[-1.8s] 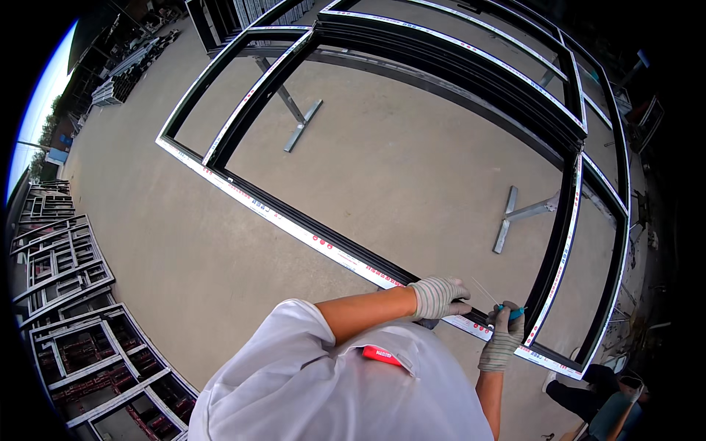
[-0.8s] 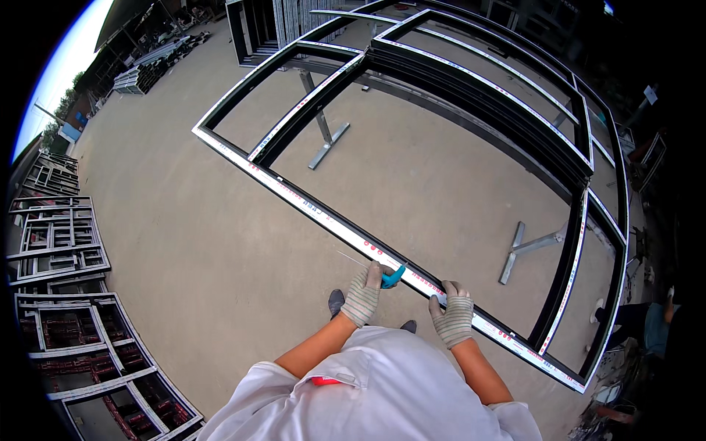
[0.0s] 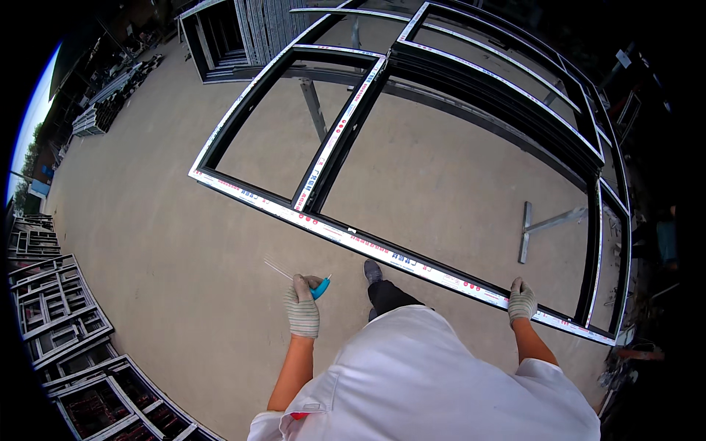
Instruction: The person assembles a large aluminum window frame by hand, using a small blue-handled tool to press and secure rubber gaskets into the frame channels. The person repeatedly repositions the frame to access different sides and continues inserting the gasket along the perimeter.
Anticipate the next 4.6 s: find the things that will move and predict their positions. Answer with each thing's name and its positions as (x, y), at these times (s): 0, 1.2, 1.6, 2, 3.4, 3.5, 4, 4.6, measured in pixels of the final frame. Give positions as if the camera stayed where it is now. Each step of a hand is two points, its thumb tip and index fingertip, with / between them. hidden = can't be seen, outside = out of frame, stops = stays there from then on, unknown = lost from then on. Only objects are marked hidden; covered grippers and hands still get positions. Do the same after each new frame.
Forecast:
small blue-handled tool: (311, 288) (178, 243) (162, 224) (158, 186) (228, 89) (236, 94) (245, 138) (237, 143)
hinged aluminum window sash: (510, 77) (510, 77) (510, 77) (510, 77) (510, 77) (510, 77) (510, 77) (496, 73)
left hand: (297, 275)/(319, 285) (171, 231)/(184, 243) (156, 215)/(166, 227) (157, 177)/(162, 190) (235, 83)/(231, 97) (241, 82)/(237, 96) (346, 31)/(349, 44) (414, 30)/(425, 43)
right hand: (519, 278)/(519, 285) (249, 189)/(259, 184) (231, 182)/(243, 186) (231, 184)/(239, 191) (221, 86)/(236, 78) (232, 93)/(247, 86) (241, 140)/(253, 135) (235, 141)/(243, 143)

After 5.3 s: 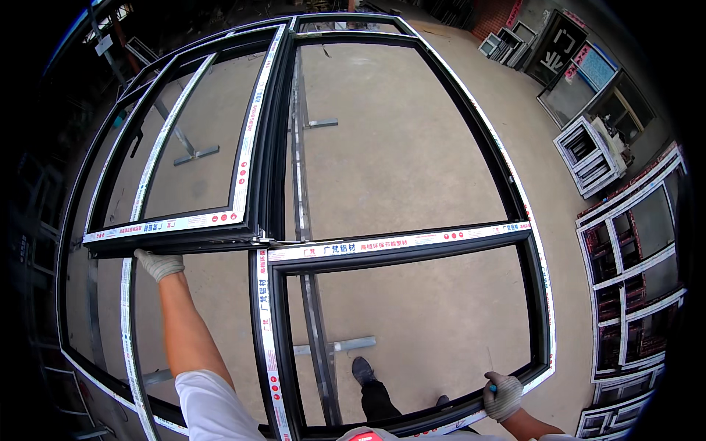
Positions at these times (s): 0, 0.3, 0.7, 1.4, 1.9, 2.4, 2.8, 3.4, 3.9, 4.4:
small blue-handled tool: (492, 380) (488, 381) (489, 382) (482, 363) (359, 236) (355, 237) (348, 238) (439, 286) (570, 369) outside
hinged aluminum window sash: (188, 132) (189, 132) (190, 133) (190, 144) (184, 139) (177, 128) (163, 101) (220, 18) (394, 70) (412, 116)
left hand: (134, 248)/(145, 224) (135, 243)/(145, 223) (137, 239)/(147, 223) (128, 243)/(137, 224) (126, 241)/(136, 224) (109, 239)/(125, 219) (71, 201)/(92, 183) unknown
right hand: (489, 388)/(489, 377) (485, 389)/(486, 379) (486, 388)/(485, 380) (479, 365)/(476, 353) (356, 247)/(356, 232) (352, 251)/(355, 237) (348, 250)/(351, 239) (436, 292)/(432, 279) (567, 366)/(566, 362) outside

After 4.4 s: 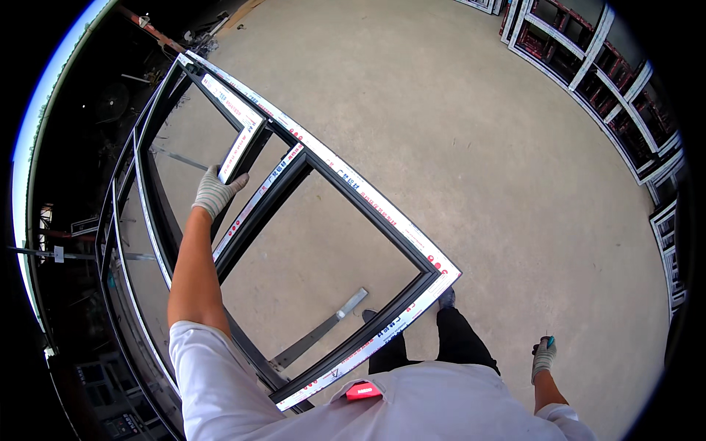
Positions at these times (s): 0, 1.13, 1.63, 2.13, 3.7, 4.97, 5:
small blue-handled tool: (549, 342) (554, 264) (522, 206) (535, 132) (265, 36) (205, 90) (202, 89)
hinged aluminum window sash: (199, 152) (198, 160) (198, 160) (198, 160) (198, 160) (213, 172) (205, 172)
left hand: (247, 178)/(222, 168) (301, 129)/(310, 136) unknown
right hand: (545, 333)/(542, 335) (548, 261)/(544, 263) (519, 205)/(517, 210) (529, 133)/(527, 138) (264, 38)/(260, 43) (214, 91)/(213, 92) (212, 91)/(212, 92)

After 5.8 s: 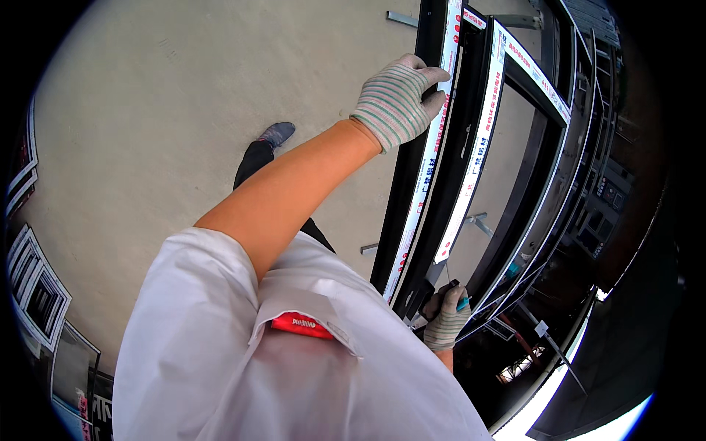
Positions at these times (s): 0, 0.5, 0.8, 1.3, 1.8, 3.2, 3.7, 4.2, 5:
hinged aluminum window sash: (502, 187) (504, 191) (504, 196) (504, 196) (502, 194) (490, 192) stops
left hand: (439, 96)/(440, 75) (452, 101)/(455, 78) (433, 100)/(449, 79) (435, 86)/(434, 81) (434, 83)/(437, 77) (417, 114)/(410, 105) (426, 130)/(425, 102) stops

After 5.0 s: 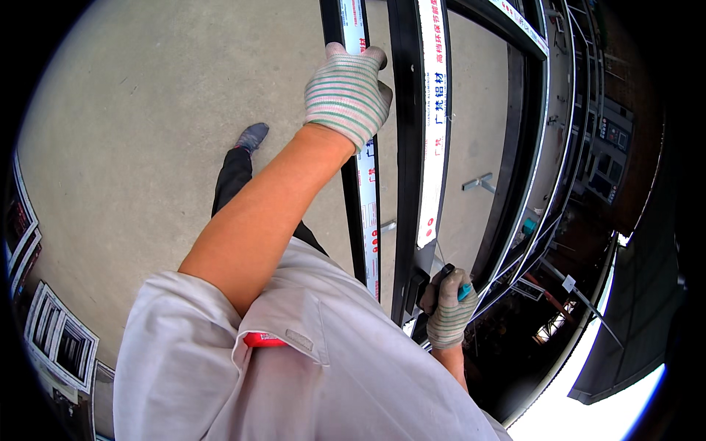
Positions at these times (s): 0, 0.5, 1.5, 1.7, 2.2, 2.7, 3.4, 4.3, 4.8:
hinged aluminum window sash: (482, 152) (486, 151) (511, 159) (519, 163) (509, 162) (487, 153) (480, 152) (490, 158) (510, 160)
left hand: (374, 84)/(371, 59) (381, 89)/(375, 40) (408, 106)/(402, 42) (408, 111)/(405, 45) (403, 103)/(407, 53) (380, 62)/(383, 55) (371, 58)/(364, 55) (370, 87)/(359, 34) (354, 102)/(348, 72)

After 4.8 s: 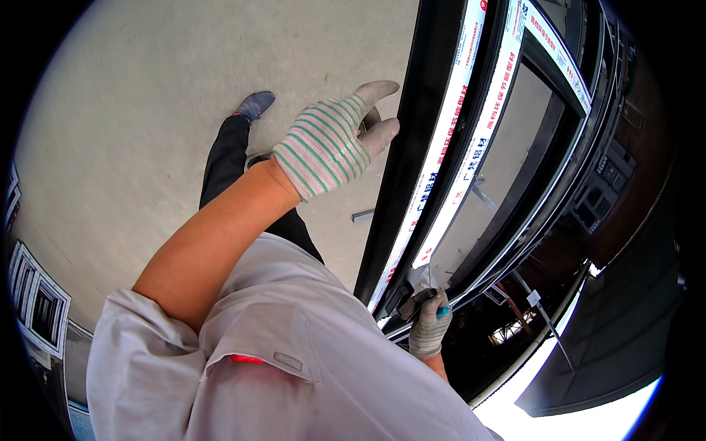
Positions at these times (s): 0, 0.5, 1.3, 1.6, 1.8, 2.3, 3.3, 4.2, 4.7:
small blue-handled tool: (441, 309) (423, 307) (398, 246) (402, 230) (403, 226) (408, 229) (418, 234) (421, 238) (422, 239)
hinged aluminum window sash: (507, 187) (480, 174) (438, 241) stops
left hand: (389, 126)/(389, 89) (371, 113)/(385, 94) (406, 35)/(393, 32) (404, 24)/(393, 20) (411, 49)/(401, 43) (418, 94)/(410, 85) (406, 53)/(399, 45) (404, 40)/(400, 32) (398, 30)/(395, 22)
right hand: (438, 293)/(419, 300) (415, 290)/(402, 295) (394, 253)/(387, 244) (399, 239)/(384, 231) (399, 236)/(387, 226) (398, 208)/(390, 202) (414, 239)/(407, 234) stops

